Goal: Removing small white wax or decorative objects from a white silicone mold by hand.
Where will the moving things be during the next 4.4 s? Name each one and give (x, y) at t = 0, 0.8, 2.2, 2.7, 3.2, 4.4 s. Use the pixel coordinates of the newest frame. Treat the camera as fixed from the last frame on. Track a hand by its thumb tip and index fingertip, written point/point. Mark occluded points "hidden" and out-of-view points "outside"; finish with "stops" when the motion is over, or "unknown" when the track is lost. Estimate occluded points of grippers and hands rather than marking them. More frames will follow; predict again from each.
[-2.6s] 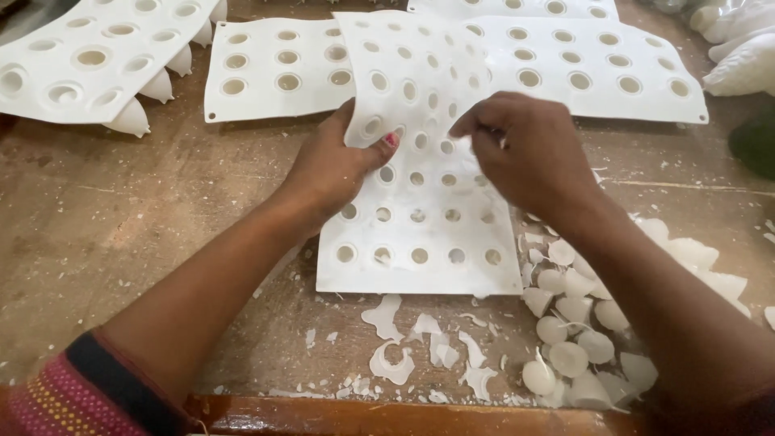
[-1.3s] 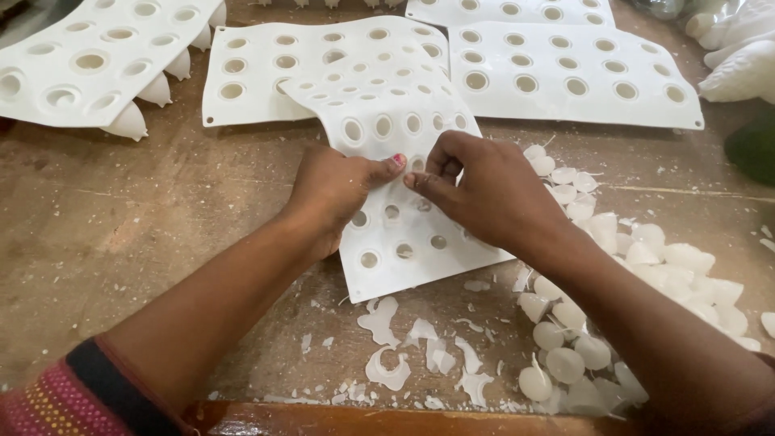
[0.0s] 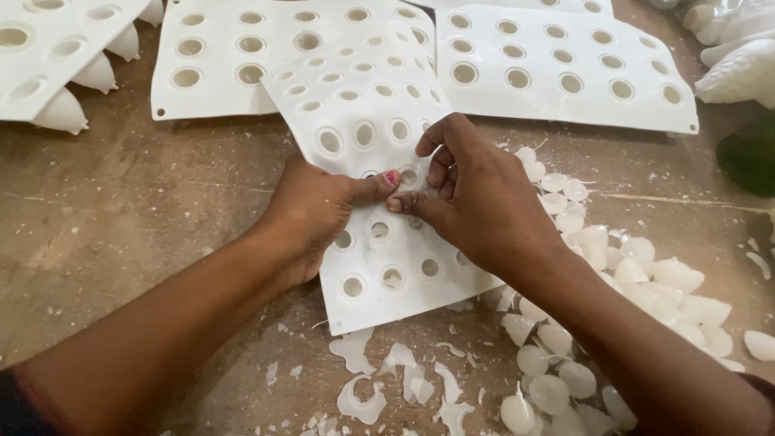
white silicone mold with small round cavities: (381, 176) (382, 174) (389, 168) (396, 160) (383, 149) (394, 172)
small white wax cone: (408, 178) (410, 178) (423, 160) hidden hidden hidden
small white wax cone: hidden hidden hidden (443, 153) (417, 148) (427, 166)
left hand: (395, 181)/(392, 172) (392, 181)/(392, 167) (400, 159)/(397, 142) (382, 158)/(385, 145) (348, 124)/(356, 129) (391, 161)/(373, 138)
right hand: (391, 214)/(426, 165) (427, 188)/(427, 177) (413, 179)/(433, 197) (524, 126)/(506, 152) (455, 160)/(458, 160) (447, 175)/(435, 158)

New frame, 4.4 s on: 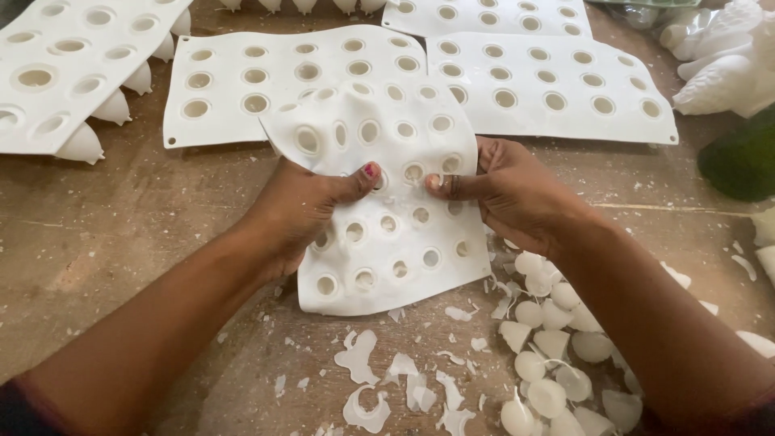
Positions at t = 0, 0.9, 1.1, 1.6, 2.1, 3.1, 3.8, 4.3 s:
white silicone mold with small round cavities: (381, 182) (382, 195) (385, 196) (386, 198) (383, 196) (375, 191) stops
small white wax cone: (413, 174) (410, 185) (413, 186) (411, 189) (407, 189) (401, 177) hidden hidden
left hand: (378, 171)/(361, 149) (397, 184)/(386, 162) (399, 182)/(389, 161) (397, 180)/(386, 151) (390, 183)/(381, 155) (381, 175)/(370, 158) (388, 182)/(371, 158) (384, 182)/(369, 155)
right hand: (433, 182)/(421, 167) (422, 171)/(416, 182) (428, 168)/(417, 167) (419, 166)/(410, 165) (413, 170)/(418, 147) (433, 166)/(436, 153) (471, 166)/(474, 174) (461, 177)/(495, 198)

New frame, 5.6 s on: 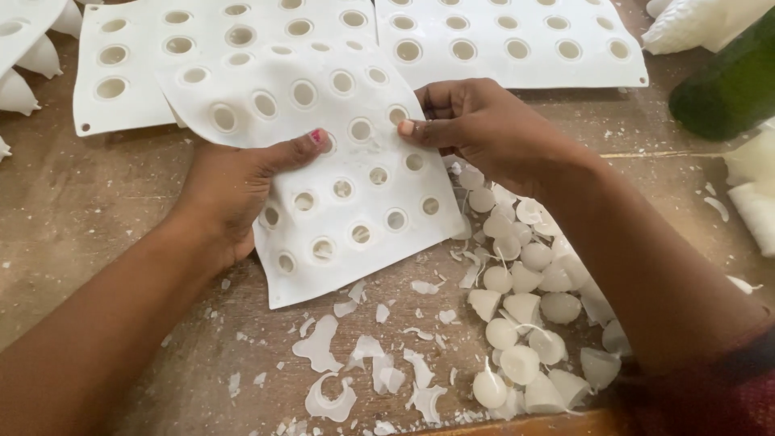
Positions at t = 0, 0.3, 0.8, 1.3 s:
left hand: (322, 141)/(306, 119) (308, 131)/(287, 115) (248, 113)/(188, 89) (313, 108)/(248, 48)
right hand: (400, 132)/(394, 129) (404, 128)/(396, 116) (405, 123)/(393, 125) (410, 118)/(405, 122)

